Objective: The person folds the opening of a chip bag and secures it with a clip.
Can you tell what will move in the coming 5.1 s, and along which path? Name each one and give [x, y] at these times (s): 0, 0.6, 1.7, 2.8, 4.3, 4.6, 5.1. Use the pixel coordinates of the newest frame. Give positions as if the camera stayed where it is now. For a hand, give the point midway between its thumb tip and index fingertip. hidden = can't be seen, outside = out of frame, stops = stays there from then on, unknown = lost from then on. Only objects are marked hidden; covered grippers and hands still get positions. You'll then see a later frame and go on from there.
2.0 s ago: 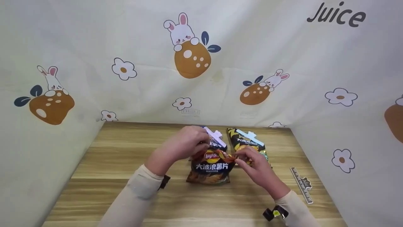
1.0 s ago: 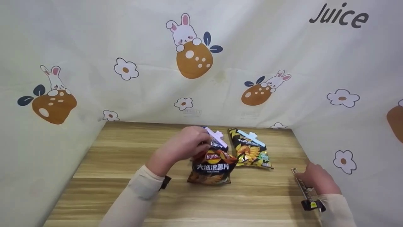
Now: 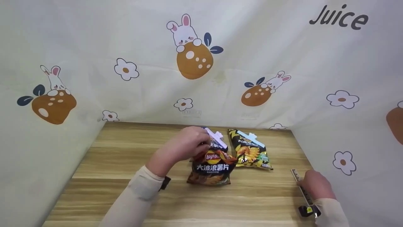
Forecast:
black and white piano-pattern clip: [300, 186] [299, 185] [268, 156] [232, 156] [226, 154] stops
right hand: [299, 187] [298, 185] [270, 155] [236, 157] [230, 155] stops

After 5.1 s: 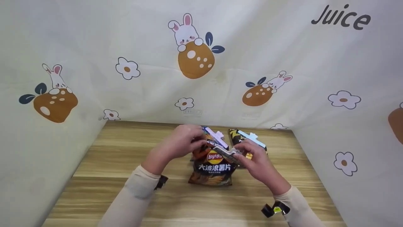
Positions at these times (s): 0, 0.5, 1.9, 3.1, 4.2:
orange and black Lay's chip bag: [213, 168] [213, 168] [214, 168] [216, 168] [215, 159]
black and white piano-pattern clip: [227, 153] [224, 152] [224, 150] [225, 149] [223, 136]
left hand: [203, 145] [204, 145] [200, 155] [203, 178] [202, 172]
right hand: [230, 155] [226, 153] [224, 150] [225, 149] [225, 135]

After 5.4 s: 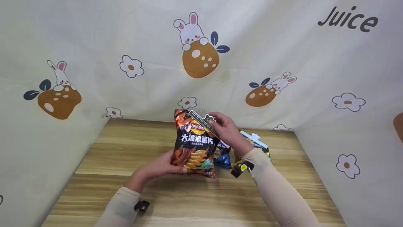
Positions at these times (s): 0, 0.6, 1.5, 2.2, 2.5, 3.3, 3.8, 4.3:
orange and black Lay's chip bag: [196, 143] [186, 138] [174, 128] [166, 124] [165, 127] [165, 134] [166, 138] [166, 139]
black and white piano-pattern clip: [204, 123] [194, 118] [183, 109] [176, 104] [174, 107] [173, 117] [173, 121] [173, 124]
left hand: [186, 163] [175, 155] [159, 144] [150, 140] [149, 144] [152, 149] [152, 153] [151, 156]
right hand: [205, 120] [195, 116] [184, 108] [177, 103] [176, 107] [176, 122] [176, 128] [174, 134]

